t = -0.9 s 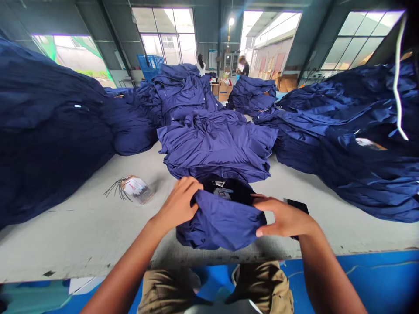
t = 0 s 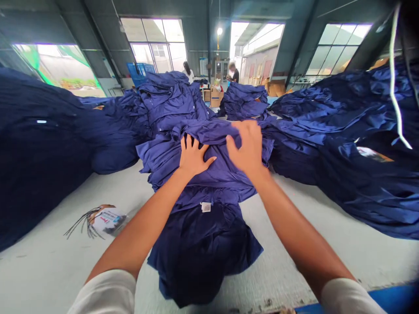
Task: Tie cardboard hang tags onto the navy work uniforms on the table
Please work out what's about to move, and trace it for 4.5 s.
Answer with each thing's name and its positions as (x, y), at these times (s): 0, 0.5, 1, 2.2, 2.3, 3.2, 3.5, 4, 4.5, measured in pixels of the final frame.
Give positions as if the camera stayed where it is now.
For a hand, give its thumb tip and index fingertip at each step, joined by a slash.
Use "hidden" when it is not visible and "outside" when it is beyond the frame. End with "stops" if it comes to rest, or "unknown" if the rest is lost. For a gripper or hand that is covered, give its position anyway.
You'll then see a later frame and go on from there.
navy work shirt: (213, 153) (206, 150) (204, 149) (202, 166) stops
cardboard hang tag: (109, 221) (109, 221) (109, 221) (109, 221) (109, 221) (109, 221) (107, 227) (112, 210) (212, 229)
left hand: (215, 157)/(210, 142) (205, 146)/(203, 134) (204, 144)/(196, 139) (194, 170)/(194, 159) (188, 180)/(188, 171) (138, 248)/(143, 249) (138, 248)/(143, 246) (134, 245)/(135, 260) (191, 236)/(192, 233)
right hand: (227, 137)/(227, 125) (210, 142)/(215, 135) (209, 142)/(211, 134) (216, 157)/(217, 149) (212, 163)/(212, 155) (96, 238)/(118, 220) (92, 237)/(114, 222) (93, 225)/(104, 209) (203, 228)/(205, 221)

